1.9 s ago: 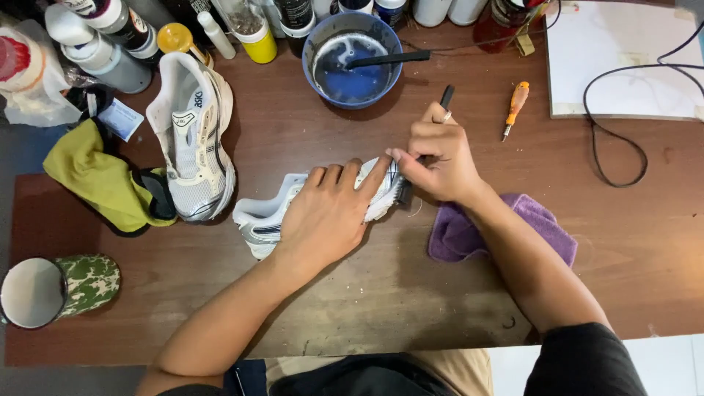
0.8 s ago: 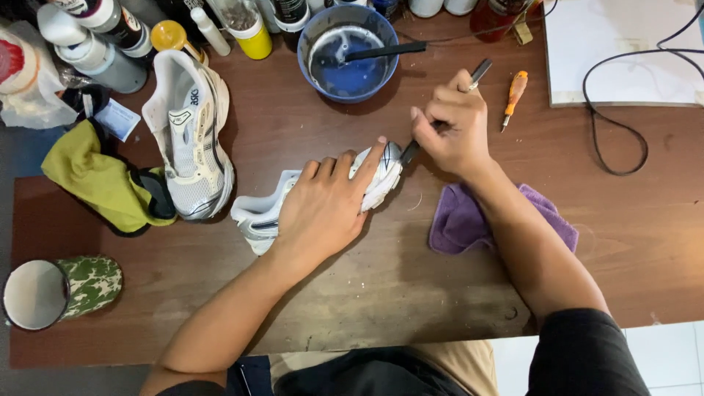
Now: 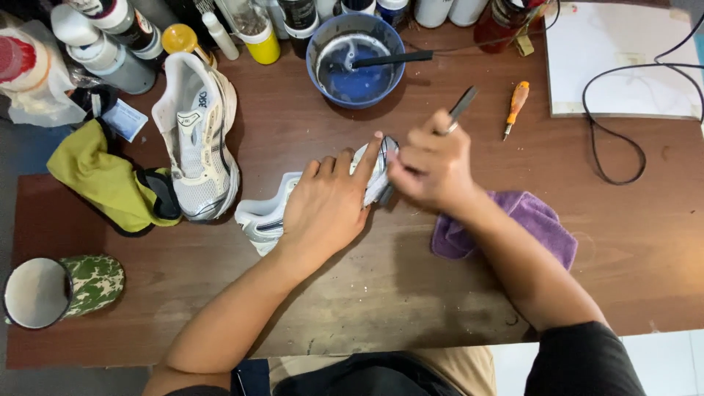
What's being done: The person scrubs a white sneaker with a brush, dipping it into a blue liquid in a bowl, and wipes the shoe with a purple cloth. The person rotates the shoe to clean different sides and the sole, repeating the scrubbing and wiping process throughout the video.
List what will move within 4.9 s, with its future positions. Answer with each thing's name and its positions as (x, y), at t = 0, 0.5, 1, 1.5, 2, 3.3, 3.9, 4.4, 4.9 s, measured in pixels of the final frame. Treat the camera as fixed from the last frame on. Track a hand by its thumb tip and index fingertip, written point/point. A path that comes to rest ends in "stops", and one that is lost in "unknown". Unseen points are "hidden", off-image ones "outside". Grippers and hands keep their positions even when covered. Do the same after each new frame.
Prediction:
white sneaker: (319, 195) (318, 192) (320, 197) (323, 200) (324, 202) (325, 200) (320, 193) (336, 200) (327, 201)
black cleaning brush: (426, 146) (440, 132) (424, 146) (442, 127) (432, 137) (448, 117) (437, 128) (428, 130) (414, 150)
left hand: (364, 207)/(375, 138) (360, 200)/(369, 132) (363, 205)/(375, 134) (363, 204)/(380, 138) (365, 195)/(383, 143) (364, 199)/(383, 142) (367, 206)/(372, 132) (353, 202)/(361, 151) (350, 212)/(349, 143)
right hand: (385, 153)/(414, 177) (398, 132)/(424, 160) (384, 153)/(409, 175) (404, 133)/(430, 156) (394, 142)/(423, 161) (417, 117)/(439, 138) (399, 125)/(423, 152) (393, 132)/(415, 155) (377, 154)/(401, 176)

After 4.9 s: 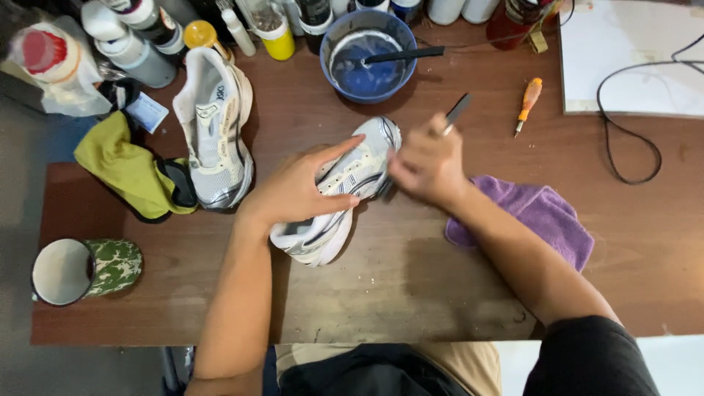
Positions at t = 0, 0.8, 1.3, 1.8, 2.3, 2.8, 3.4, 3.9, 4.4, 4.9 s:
white sneaker: (338, 191) (339, 190) (334, 188) (333, 183) (337, 185) (344, 182) (353, 185) stops
black cleaning brush: (425, 145) (438, 125) (417, 157) (440, 126) (422, 145) (440, 131) (459, 114) (445, 134) (428, 151) (451, 122)
left hand: (361, 203)/(361, 136) (357, 203)/(355, 134) (353, 201)/(351, 132) (347, 194)/(344, 127) (350, 194)/(346, 129) (355, 188)/(350, 126) (364, 194)/(361, 132) (365, 192)/(358, 130) (368, 191)/(365, 129) (373, 188)/(366, 126)
right hand: (388, 148)/(412, 170) (405, 123)/(425, 146) (382, 157)/(402, 180) (407, 120)/(424, 147) (387, 148)/(407, 170) (409, 127)/(427, 155) (421, 114)/(438, 139) (407, 134)/(422, 161) (392, 153)/(406, 177) (420, 122)/(429, 147)

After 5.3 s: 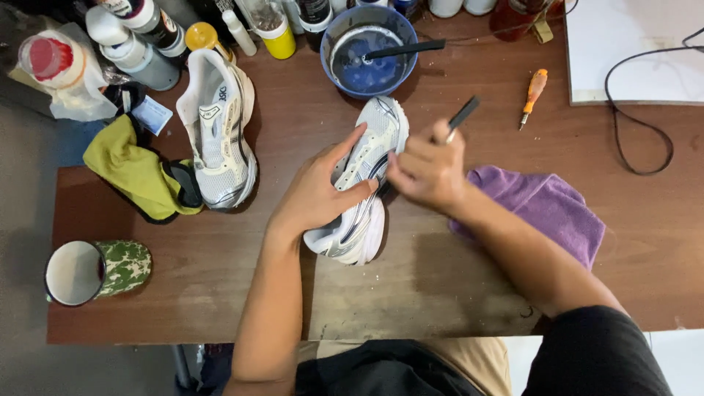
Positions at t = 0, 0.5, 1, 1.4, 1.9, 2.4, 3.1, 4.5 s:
black cleaning brush: (427, 147) (458, 112) (435, 144) (451, 127) (444, 133) (435, 150) (449, 118) (427, 149)
left hand: (373, 186)/(365, 123) (375, 183)/(365, 125) (366, 186)/(357, 125) (363, 182)/(348, 123) (365, 183)/(351, 123) (371, 185)/(362, 128) (384, 186)/(378, 135) (380, 187)/(377, 132)
right hand: (391, 153)/(408, 175) (423, 107)/(438, 134) (400, 147)/(417, 167) (421, 119)/(432, 147) (410, 129)/(426, 155) (398, 149)/(414, 175) (413, 127)/(438, 147) (390, 154)/(414, 178)

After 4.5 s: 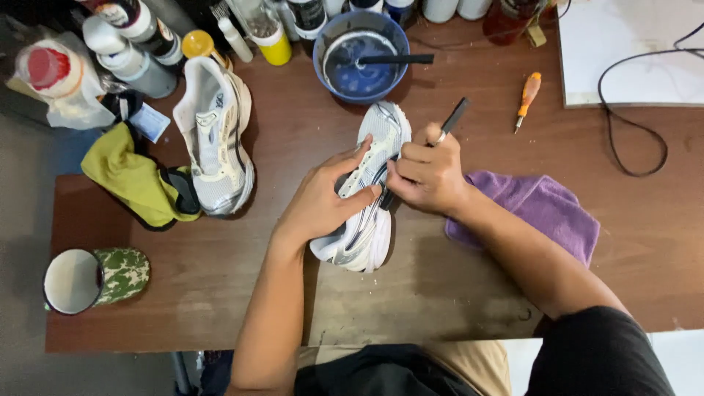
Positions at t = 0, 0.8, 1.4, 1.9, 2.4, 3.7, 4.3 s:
black cleaning brush: (424, 153) (439, 136) (422, 53) (400, 43) (449, 154) (422, 176) (420, 186)
left hand: (377, 191)/(373, 136) (376, 191)/(370, 137) (360, 189)/(363, 143) (353, 205)/(358, 143) (372, 207)/(375, 144) stops
right hand: (386, 158)/(410, 182) (405, 139)/(429, 160) (399, 61)/(395, 52) (378, 43)/(375, 38) (407, 162)/(430, 173) (388, 179)/(408, 197) (388, 192)/(410, 208)

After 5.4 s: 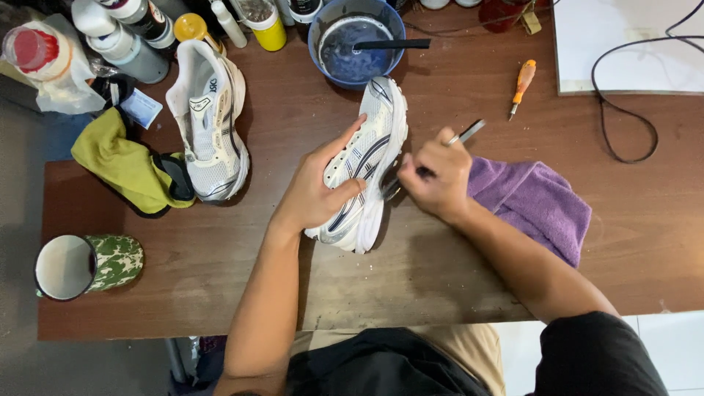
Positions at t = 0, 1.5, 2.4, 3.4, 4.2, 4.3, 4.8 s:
black cleaning brush: (433, 157) (425, 156) (421, 161) (430, 162) (418, 170) (432, 150) (410, 194)
right hand: (405, 158)/(421, 178) (396, 156)/(412, 174) (395, 162)/(410, 177) (400, 158)/(417, 178) (391, 172)/(409, 191) (402, 147)/(422, 169) (381, 198)/(398, 216)

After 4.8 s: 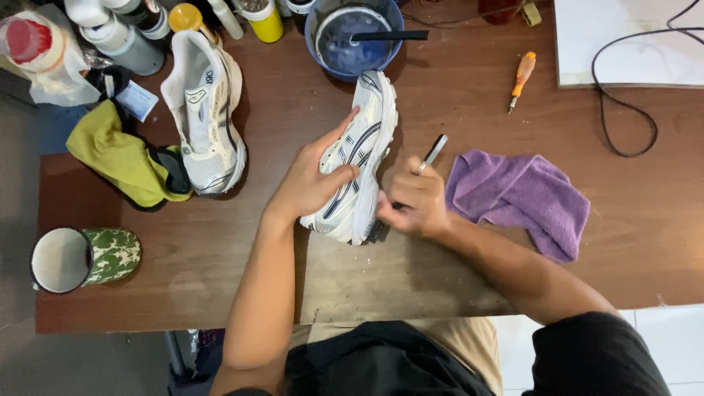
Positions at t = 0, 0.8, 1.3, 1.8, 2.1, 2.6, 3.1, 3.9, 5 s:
white sneaker: (354, 160) (357, 158) (356, 159) (356, 160) (355, 159) (355, 161) (356, 159) (355, 164) (382, 145)
black cleaning brush: (408, 188) (425, 152) (398, 187) (411, 135) (405, 139) (384, 181) (421, 145) (431, 149) (405, 227)
purple cloth: (519, 198) (519, 198) (519, 198) (519, 198) (519, 198) (519, 198) (519, 198) (519, 198) (406, 196)
left hand: (359, 171)/(361, 112) (360, 171)/(361, 112) (360, 175)/(365, 115) (358, 172)/(363, 111) (361, 172)/(365, 113) (357, 172)/(363, 113) (360, 172)/(362, 109) (359, 173)/(359, 112) (385, 173)/(370, 104)
right hand: (379, 192)/(396, 210) (394, 150)/(412, 169) (366, 193)/(387, 212) (374, 147)/(398, 160) (366, 151)/(390, 165) (346, 201)/(370, 209) (390, 146)/(409, 164) (403, 143)/(417, 160) (398, 214)/(409, 197)

